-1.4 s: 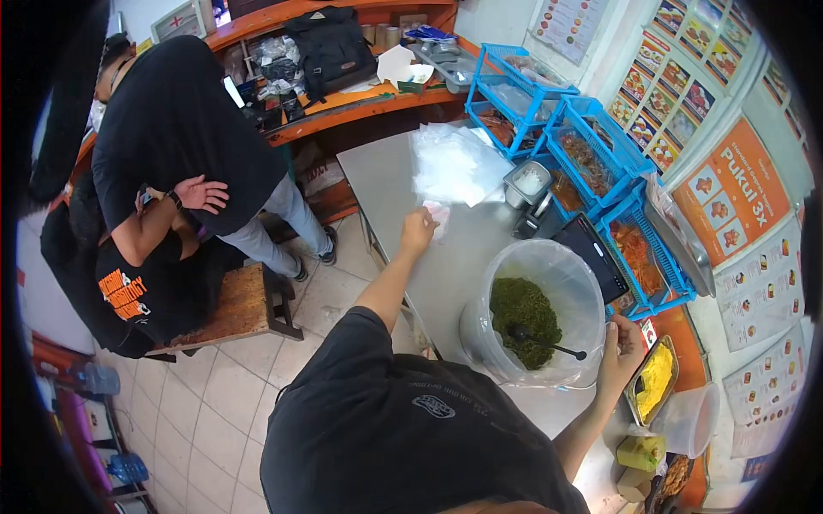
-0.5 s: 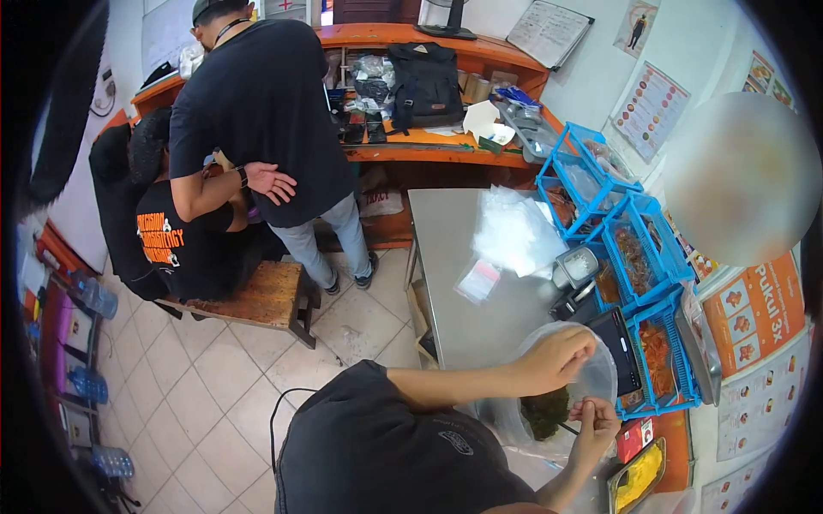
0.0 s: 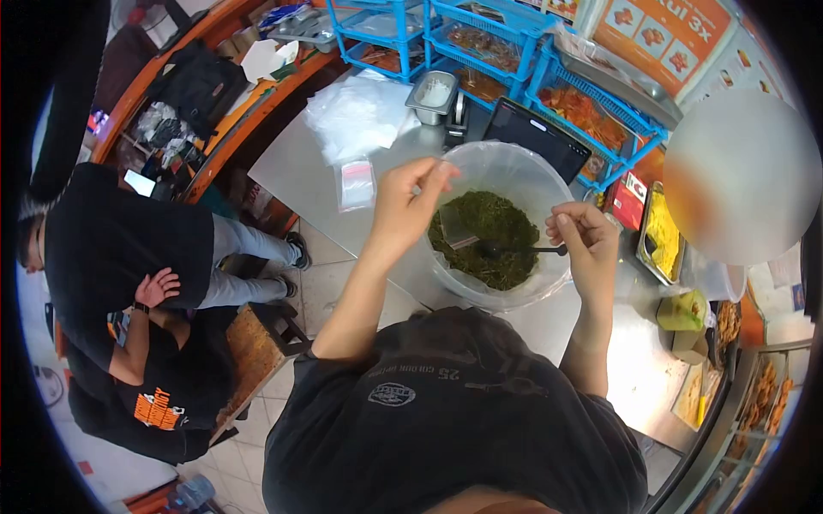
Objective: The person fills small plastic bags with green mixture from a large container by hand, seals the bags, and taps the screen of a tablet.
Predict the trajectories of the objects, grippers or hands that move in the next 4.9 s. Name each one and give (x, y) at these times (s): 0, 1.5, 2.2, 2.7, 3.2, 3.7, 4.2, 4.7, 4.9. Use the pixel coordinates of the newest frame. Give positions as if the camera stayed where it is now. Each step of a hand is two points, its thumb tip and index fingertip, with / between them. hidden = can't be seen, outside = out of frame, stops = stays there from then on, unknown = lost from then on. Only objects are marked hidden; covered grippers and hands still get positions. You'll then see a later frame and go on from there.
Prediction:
small clear zip bag: (457, 224) (504, 230) (511, 244) (510, 237) (524, 238) (468, 191) (447, 181) stops
black long-handled spoon: (521, 249) (521, 249) (521, 249) (521, 249) (521, 249) (521, 249) (524, 231) (501, 208) (501, 212)
left hand: (452, 175)/(454, 180) (488, 215)/(477, 210) (497, 251)/(485, 249) (489, 248)/(475, 221) (503, 244)/(492, 200) (484, 209)/(464, 166) (459, 192)/(456, 165) (461, 190)/(454, 159) (463, 194)/(450, 155)
right hand: (560, 215)/(554, 213) (515, 238)/(514, 245) (506, 247)/(509, 253) (530, 231)/(538, 250) (527, 236)/(530, 231) (532, 207)/(534, 194) (513, 251)/(505, 244) (494, 221)/(492, 221) (492, 228)/(481, 231)

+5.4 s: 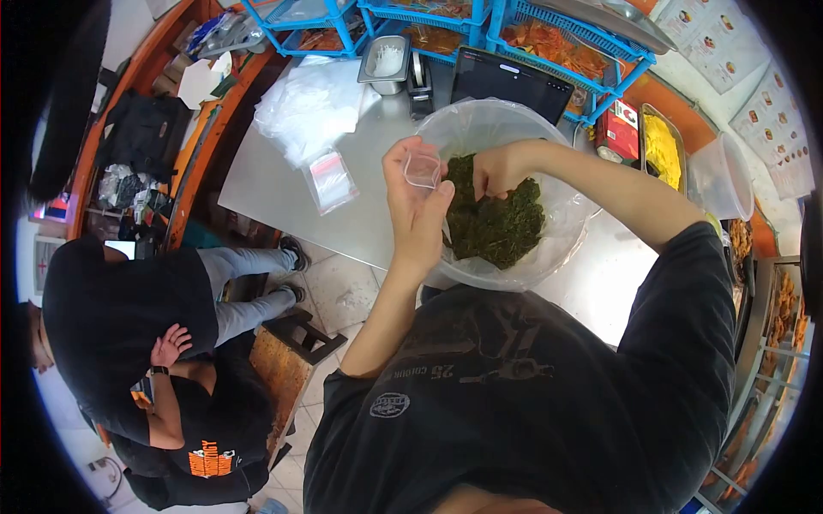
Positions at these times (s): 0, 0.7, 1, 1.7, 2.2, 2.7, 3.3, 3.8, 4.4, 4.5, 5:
small clear zip bag: (423, 172) (482, 200) (480, 200) (473, 196) (465, 193) (474, 194) (466, 203) (478, 215) (483, 222) (484, 228) (479, 251)
black long-handled spoon: (504, 169) (527, 154) (528, 188) (511, 217) stops
large clear container of green mixture: (496, 198) (496, 198) (496, 198) (496, 198) (488, 199) (460, 197) stops
left hand: (449, 184)/(417, 137) (502, 198)/(501, 165) (498, 202)/(498, 162) (484, 215)/(469, 167) (473, 211)/(461, 167) (483, 226)/(462, 171) (473, 236)/(451, 165) (449, 213)/(450, 199) (456, 212)/(454, 202) (457, 212)/(460, 204) (422, 221)/(425, 218)
right hand: (496, 193)/(482, 201) (559, 161)/(547, 155) (549, 204)/(556, 200) (532, 222)/(531, 219) (592, 189)/(586, 173) (493, 224)/(489, 194) (495, 226)/(492, 204) (505, 215)/(505, 205) (509, 221)/(511, 224) (511, 221)/(512, 223) (520, 218)/(529, 228)

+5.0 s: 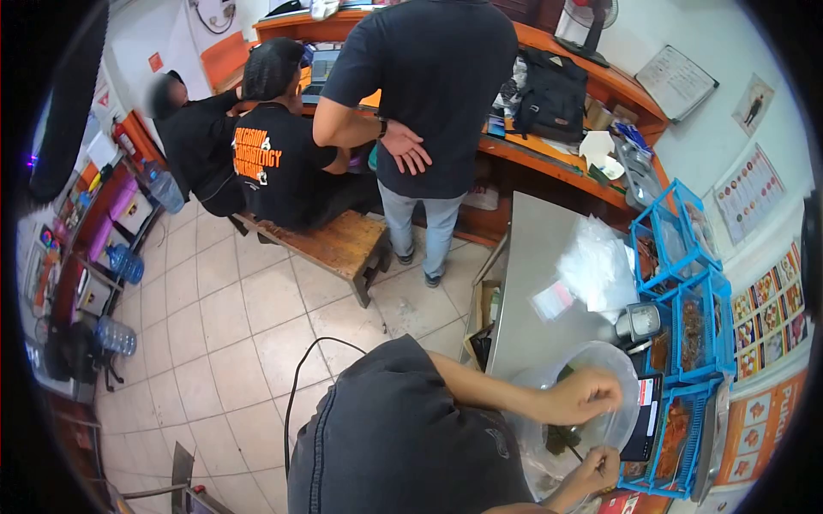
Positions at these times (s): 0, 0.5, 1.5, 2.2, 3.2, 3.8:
small clear zip bag: (585, 433) (608, 474) hidden hidden hidden hidden
small clear zip bag: hidden hidden (636, 324) (611, 431) (596, 443) (596, 443)
left hand: (616, 397)/(614, 398) (612, 336)/(613, 333) (634, 319)/(633, 321) (617, 440)/(620, 434) (592, 447)/(581, 436) (590, 437)/(587, 427)
right hand: (600, 450)/(593, 457) (625, 479)/(628, 475) (627, 480)/(639, 480) (607, 446)/(606, 443) (587, 444)/(588, 451) (590, 450)/(586, 454)

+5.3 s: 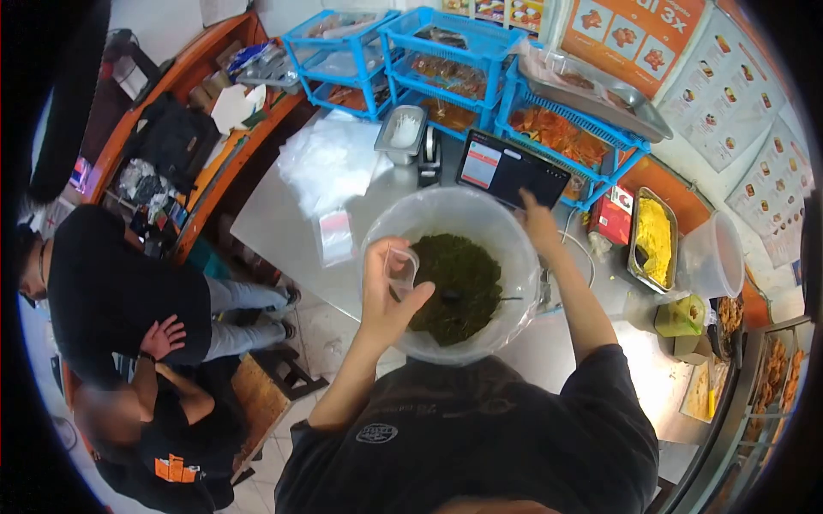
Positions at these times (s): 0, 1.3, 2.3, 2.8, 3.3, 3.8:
small clear zip bag: (401, 269) (380, 262) stops
left hand: (431, 287)/(401, 247) (409, 270)/(383, 240) (403, 263)/(372, 233) (399, 262)/(382, 240) (416, 268)/(384, 234) (415, 269)/(377, 229)
right hand: (522, 204)/(526, 183) (522, 203)/(531, 174) (502, 237)/(506, 235) stops

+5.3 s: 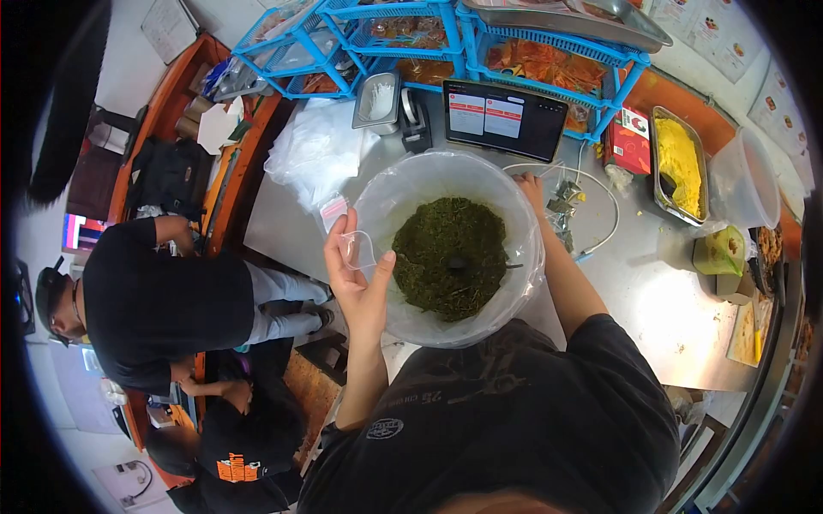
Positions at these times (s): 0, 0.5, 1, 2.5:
left hand: (390, 253)/(344, 220) (380, 260)/(354, 236) (382, 254)/(362, 238) (385, 252)/(367, 240)
right hand: (505, 189)/(507, 189) (508, 190)/(510, 190) (508, 190)/(509, 191) (507, 147)/(506, 109)

